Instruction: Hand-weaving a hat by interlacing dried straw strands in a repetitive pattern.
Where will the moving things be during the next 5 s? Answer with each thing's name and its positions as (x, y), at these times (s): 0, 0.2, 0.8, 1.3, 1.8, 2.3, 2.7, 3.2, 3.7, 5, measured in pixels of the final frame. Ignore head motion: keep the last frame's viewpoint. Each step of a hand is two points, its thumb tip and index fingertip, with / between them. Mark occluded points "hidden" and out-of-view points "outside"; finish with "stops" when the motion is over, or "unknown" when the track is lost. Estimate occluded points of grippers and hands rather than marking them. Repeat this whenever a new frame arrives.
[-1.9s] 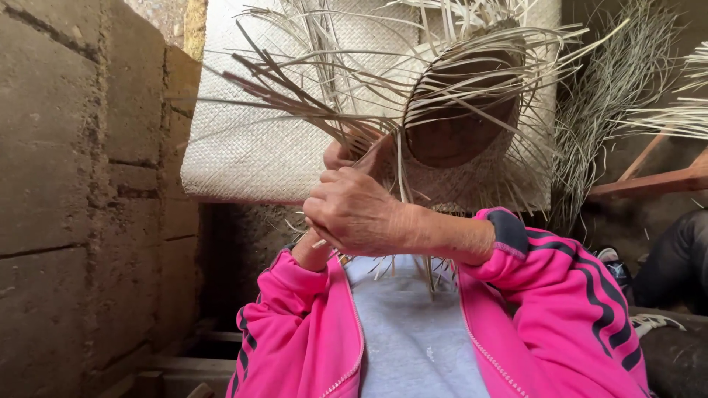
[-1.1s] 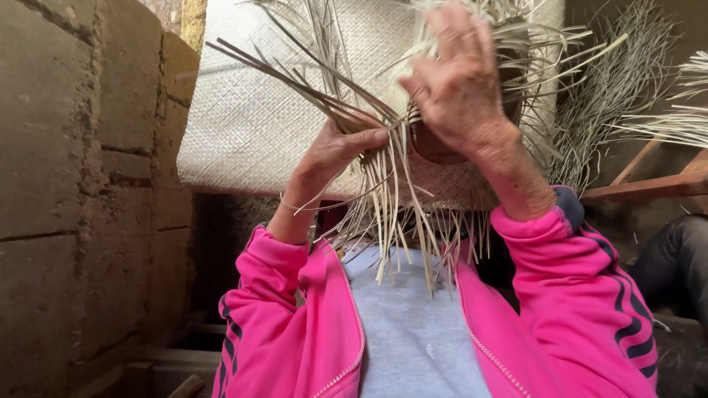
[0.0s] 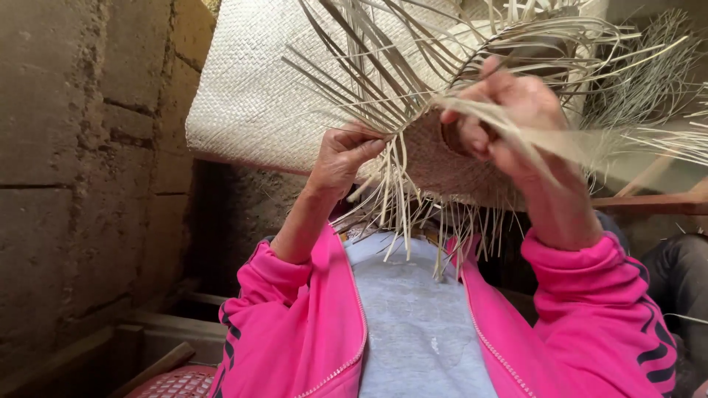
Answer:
left hand: (386, 147)/(387, 133) (385, 147)/(388, 135) (384, 145)/(386, 135) (386, 141)/(385, 138) (391, 138)/(385, 127) (380, 145)/(381, 131) (380, 152)/(383, 140) (393, 145)/(393, 137) (387, 132)/(390, 129) (385, 137)/(391, 131)
right hand: (496, 55)/(467, 109) (412, 124)/(420, 97) (407, 126)/(401, 122) (372, 154)/(386, 152) (370, 146)/(376, 135) (365, 137)/(389, 134) (368, 164)/(389, 152) (387, 120)/(395, 127) (391, 148)/(404, 151) (387, 145)/(388, 142)

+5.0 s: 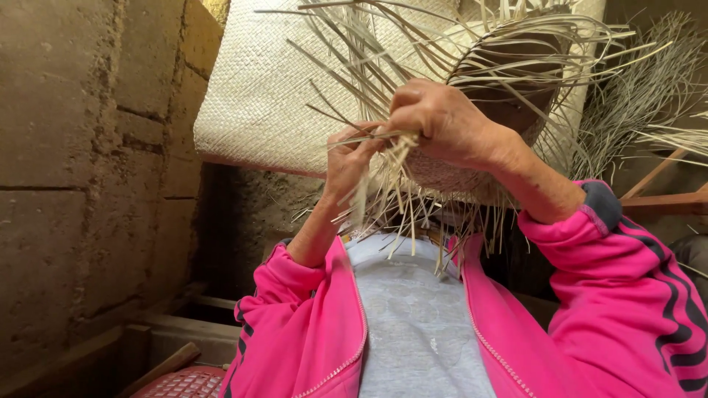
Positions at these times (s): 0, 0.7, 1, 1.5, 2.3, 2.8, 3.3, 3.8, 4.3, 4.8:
left hand: (383, 135)/(388, 129) (397, 128)/(398, 126) (396, 128)/(398, 126) (401, 132)/(404, 116) (402, 126)/(403, 126) (408, 131)/(397, 127) (409, 126)/(408, 119) (403, 121)/(408, 125) (413, 121)/(416, 118) (409, 121)/(405, 119)
right hand: (384, 142)/(386, 139) (383, 125)/(401, 117) (410, 132)/(397, 127) (380, 108)/(382, 110) (414, 104)/(414, 106) (395, 129)/(406, 121) (387, 99)/(399, 102) (404, 142)/(405, 134) (402, 130)/(410, 120) (405, 103)/(409, 105)

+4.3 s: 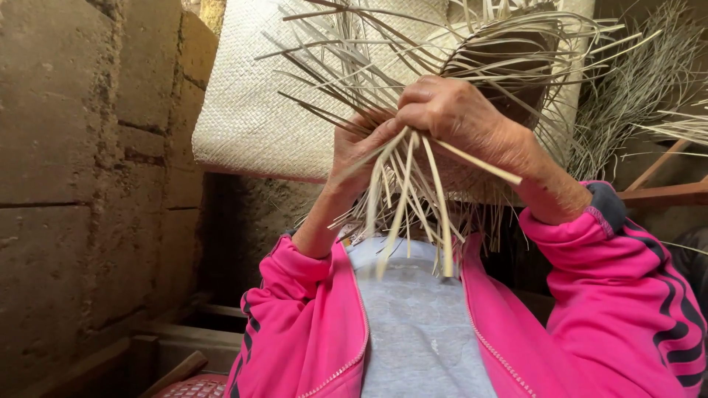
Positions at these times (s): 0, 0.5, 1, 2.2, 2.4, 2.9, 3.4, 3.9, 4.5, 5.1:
partly woven straw hat: (471, 115) (472, 114) (471, 113) (475, 111) (474, 113) (475, 112) (474, 110) (482, 100) (478, 104) (477, 104)
left hand: (404, 123)/(407, 120) (401, 123)/(397, 122) (411, 111)/(408, 129) (399, 111)/(400, 118) (405, 116)/(401, 120) (415, 116)/(408, 123) (398, 113)/(404, 117) (412, 105)/(405, 107) stops
right hand: (394, 132)/(401, 123) (396, 106)/(400, 107) (412, 129)/(400, 130) (405, 129)/(411, 131) (396, 118)/(412, 114) (381, 83)/(405, 89) (403, 131)/(418, 128) (408, 110)/(417, 105) (408, 120)/(409, 117) (398, 101)/(418, 99)

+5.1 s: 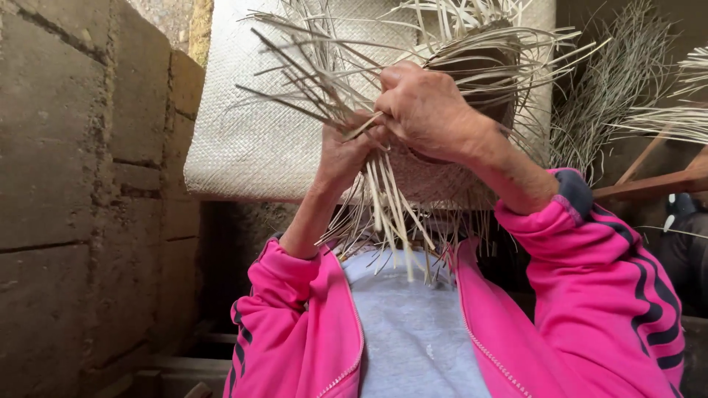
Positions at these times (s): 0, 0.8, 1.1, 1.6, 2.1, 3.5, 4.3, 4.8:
left hand: (385, 127)/(387, 125) (385, 122)/(391, 118) (388, 123)/(387, 124) (388, 124)/(389, 123) (389, 124)/(388, 129) (401, 119)/(395, 116) (404, 117)/(399, 120) (395, 120)/(394, 119)
right hand: (373, 120)/(392, 116) (390, 125)/(397, 113) (408, 94)/(414, 95) (380, 113)/(397, 101) (392, 108)/(402, 111) (395, 119)/(398, 119) (381, 96)/(397, 94) (385, 109)/(392, 107)

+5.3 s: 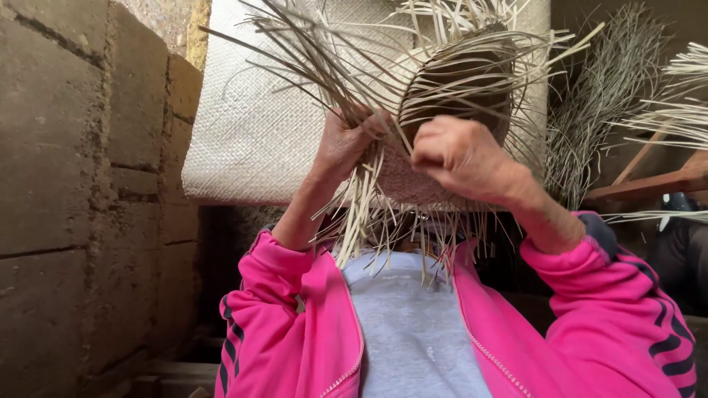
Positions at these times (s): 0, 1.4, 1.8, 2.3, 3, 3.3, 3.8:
left hand: (395, 118)/(388, 125) (390, 119)/(387, 114) (393, 113)/(387, 116) (395, 121)/(393, 110) (393, 134)/(383, 139) (379, 127)/(379, 132) (375, 136)/(384, 131)
right hand: (417, 157)/(418, 168) (342, 193)/(348, 180) (385, 151)/(391, 109) (382, 133)/(382, 134) (292, 220)/(307, 215) (298, 212)/(306, 208) (376, 121)/(391, 123)

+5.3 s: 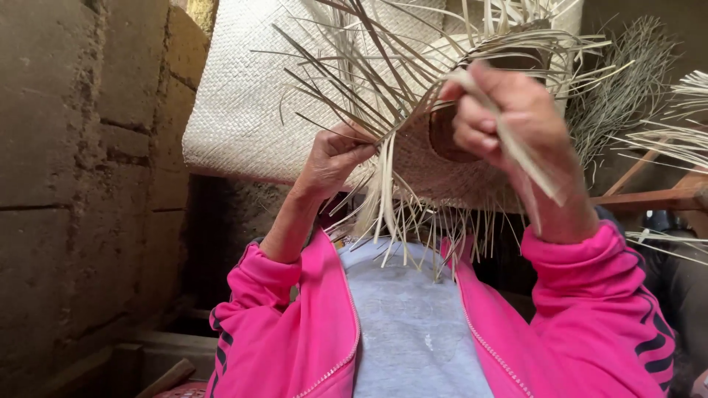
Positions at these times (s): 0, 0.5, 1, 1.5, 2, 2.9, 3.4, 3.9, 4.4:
left hand: (376, 151)/(379, 143) (376, 151)/(379, 143) (384, 152)/(381, 140) (376, 150)/(371, 137) (378, 146)/(379, 127) (383, 148)/(386, 147) (373, 135)/(381, 143) (386, 144)/(384, 143) (380, 146)/(384, 139)
right hand: (477, 61)/(445, 97) (398, 116)/(404, 101) (368, 140)/(370, 143) (348, 155)/(349, 149) (358, 147)/(369, 141) (368, 136)/(373, 142) (382, 150)/(392, 155) (369, 137)/(377, 136) (375, 162)/(379, 150)

